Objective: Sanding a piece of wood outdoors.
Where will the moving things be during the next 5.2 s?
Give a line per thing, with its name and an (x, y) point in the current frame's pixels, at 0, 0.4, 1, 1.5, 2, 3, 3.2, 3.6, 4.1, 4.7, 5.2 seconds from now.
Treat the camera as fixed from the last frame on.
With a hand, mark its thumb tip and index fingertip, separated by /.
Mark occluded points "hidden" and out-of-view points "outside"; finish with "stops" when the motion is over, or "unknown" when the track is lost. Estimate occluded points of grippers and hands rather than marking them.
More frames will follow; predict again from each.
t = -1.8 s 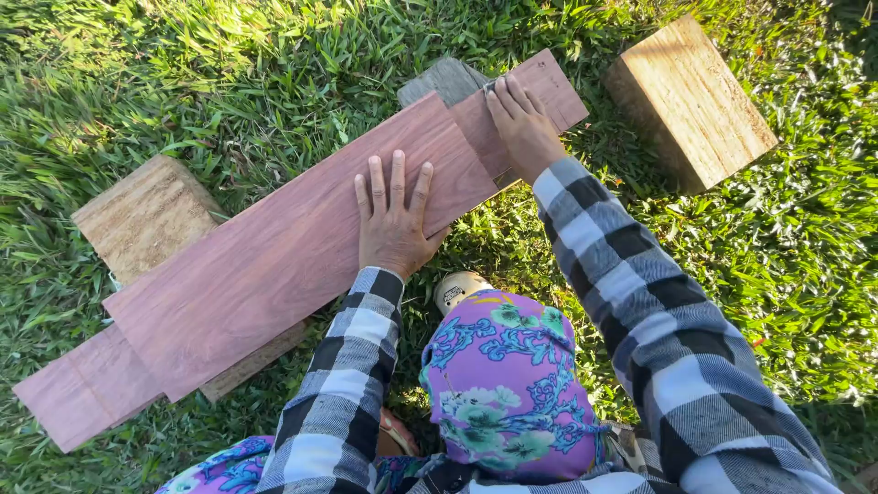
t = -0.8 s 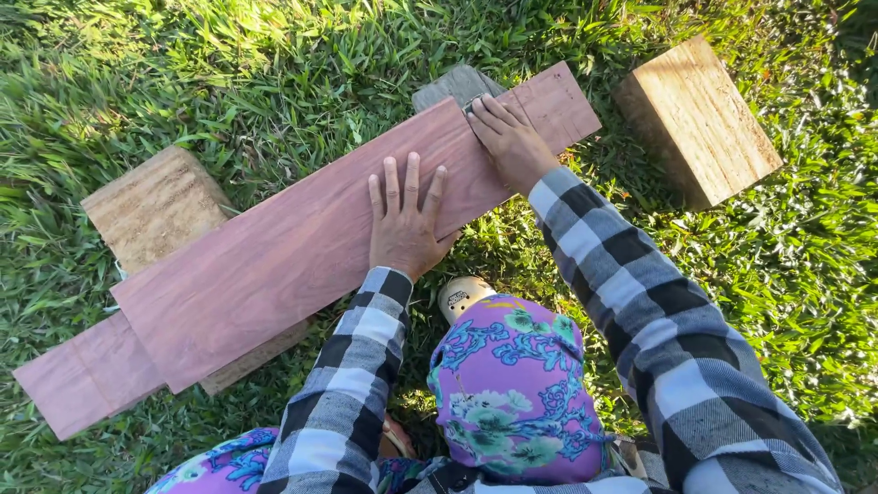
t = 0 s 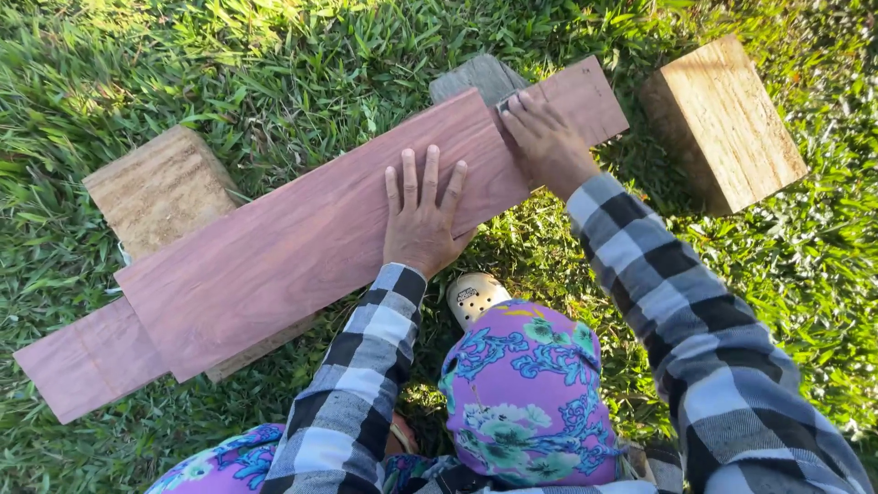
small dark sanding block: (508, 106) (494, 107) (574, 68) (575, 85) (548, 101) (555, 88) (539, 99) (557, 85) (495, 112) (502, 110) (507, 108)
right hand: (535, 135)/(521, 104) (514, 134)/(504, 108) (568, 107)/(558, 79) (576, 123)/(571, 89) (555, 136)/(545, 107) (559, 114)/(550, 95) (546, 130)/(535, 99) (558, 120)/(553, 90) (508, 147)/(492, 121) (546, 112)/(534, 91) (526, 133)/(514, 108)

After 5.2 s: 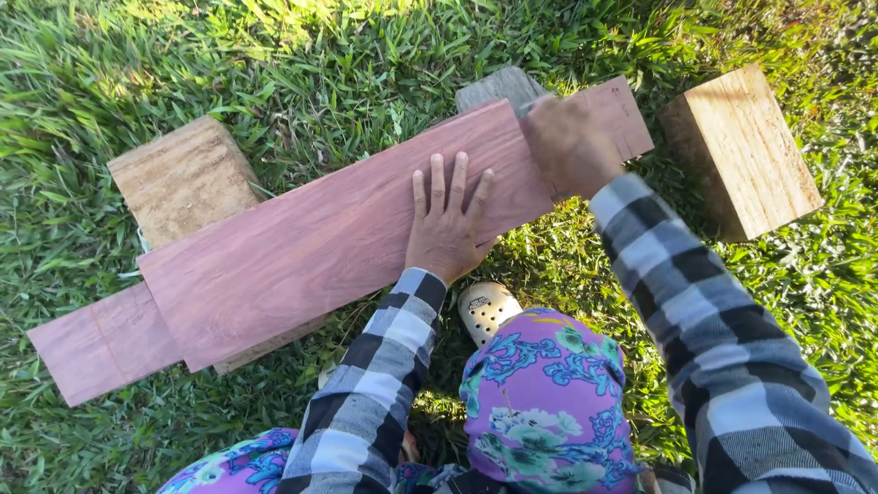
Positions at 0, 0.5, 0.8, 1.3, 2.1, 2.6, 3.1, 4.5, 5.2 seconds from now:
small dark sanding block: (532, 108) (562, 114) (603, 82) (603, 77) (581, 80) (569, 83) (560, 93) (535, 131) (546, 87)
right hand: (551, 134)/(539, 108) (574, 147)/(560, 119) (602, 115)/(599, 87) (602, 118)/(598, 81) (582, 116)/(577, 82) (569, 118)/(566, 83) (563, 129)/(557, 94) (550, 170)/(531, 137) (552, 124)/(544, 88)

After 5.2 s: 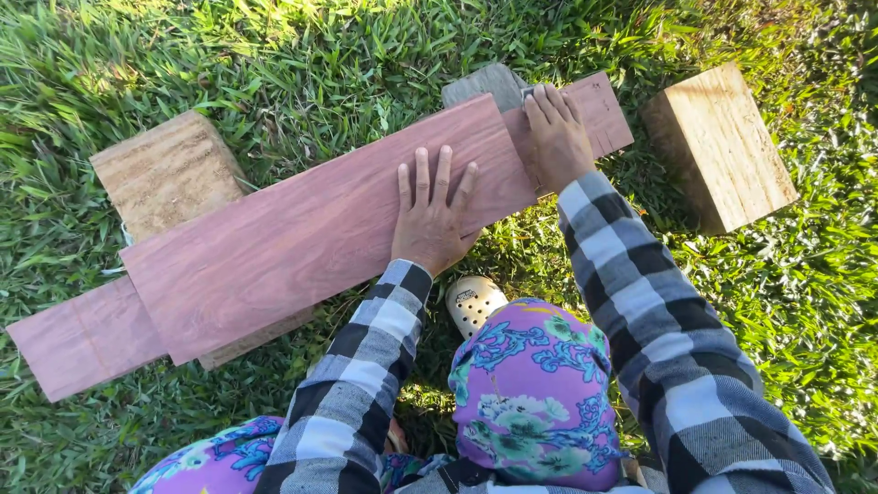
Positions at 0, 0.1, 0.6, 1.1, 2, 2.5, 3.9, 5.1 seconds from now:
small dark sanding block: (532, 95) (532, 98) (536, 100) (536, 91) (579, 90) (541, 118) (552, 162) (587, 142)
right hand: (537, 130)/(531, 95) (535, 131)/(531, 100) (537, 135)/(533, 103) (540, 137)/(536, 91) (577, 126)/(573, 95) (555, 145)/(546, 112) (561, 200)/(554, 163) (607, 183)/(593, 145)

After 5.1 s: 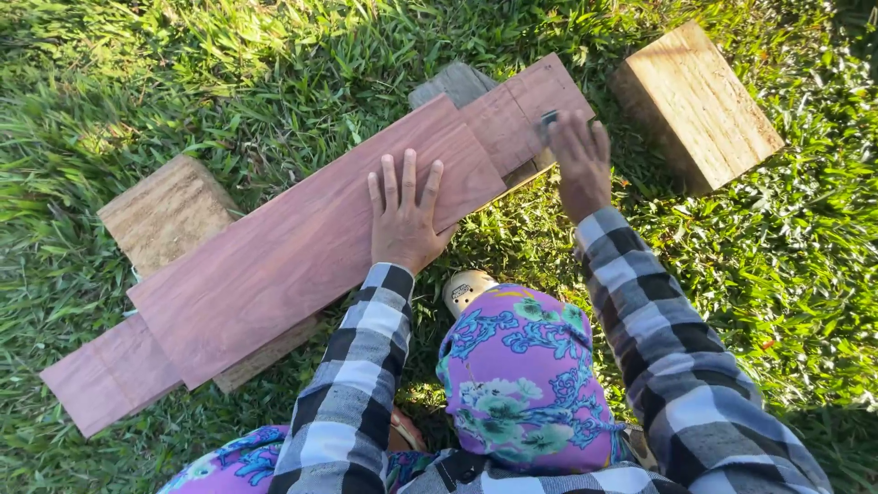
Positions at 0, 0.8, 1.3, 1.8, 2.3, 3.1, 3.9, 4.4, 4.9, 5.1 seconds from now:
small dark sanding block: (550, 121) (506, 157) (578, 115) (563, 126) (539, 132) (524, 77) (502, 68) (501, 76) (470, 120) (483, 136)
right hand: (576, 158)/(555, 123) (539, 188)/(511, 160) (584, 150)/(576, 115) (577, 160)/(565, 129) (564, 157)/(548, 128) (540, 109)/(526, 81) (512, 99)/(500, 69) (507, 113)/(496, 78) (489, 155)/(468, 127) (498, 167)/(479, 144)

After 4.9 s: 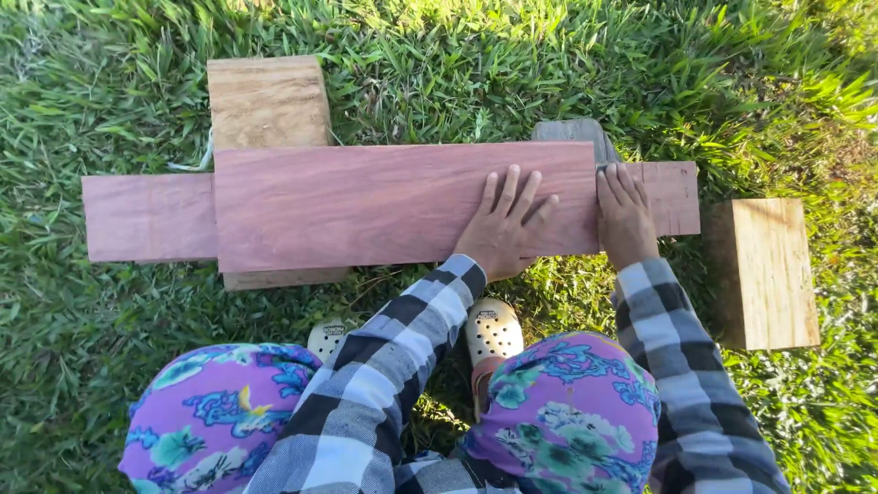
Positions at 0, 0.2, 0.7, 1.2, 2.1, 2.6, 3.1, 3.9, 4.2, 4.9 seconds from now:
small dark sanding block: (605, 170) (609, 189) (639, 159) (665, 159) (671, 165) (674, 165) (685, 168) (662, 217) (630, 223) (627, 304)
left hand: (540, 260)/(555, 197) (539, 262)/(556, 199) (542, 263)/(557, 199) (542, 263)/(559, 198) (541, 263)/(563, 200) (544, 266)/(562, 199) (545, 265)/(563, 199) (546, 260)/(566, 194) (547, 257)/(567, 192) (553, 258)/(578, 195)
right hand: (604, 208)/(600, 174) (606, 222)/(601, 194) (645, 191)/(628, 162) (657, 188)/(644, 169) (670, 180)/(665, 170) (672, 179)/(664, 158) (682, 194)/(686, 162) (671, 260)/(667, 219) (625, 257)/(629, 226) (636, 315)/(634, 296)

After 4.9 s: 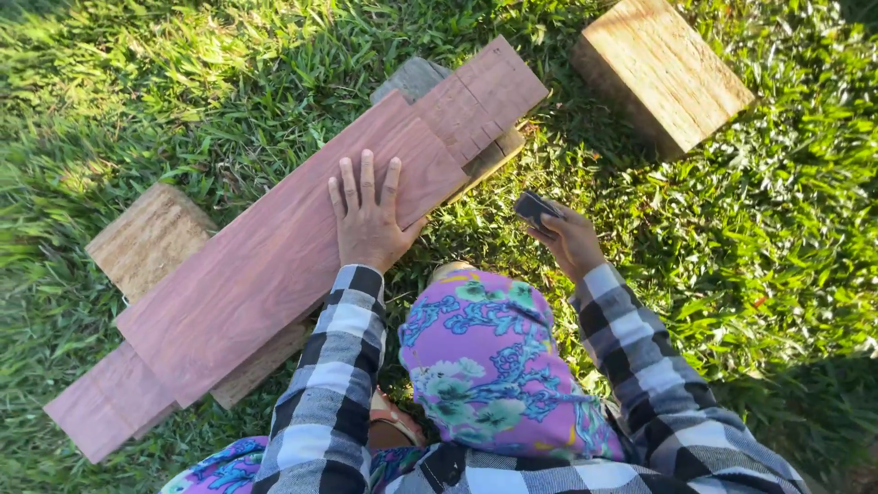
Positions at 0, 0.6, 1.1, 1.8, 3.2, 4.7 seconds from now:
small dark sanding block: (536, 211) (535, 181) (456, 138) (420, 100) (506, 125) (482, 153)
left hand: (424, 222)/(396, 159) (425, 216)/(396, 155) (427, 214)/(395, 153) (425, 214)/(393, 154) (418, 226)/(386, 165) (417, 234)/(382, 175)
right hand: (548, 217)/(540, 199) (540, 186)/(536, 176) (476, 172)/(458, 140) (437, 131)/(421, 100) (502, 131)/(508, 152) (481, 151)/(485, 160)

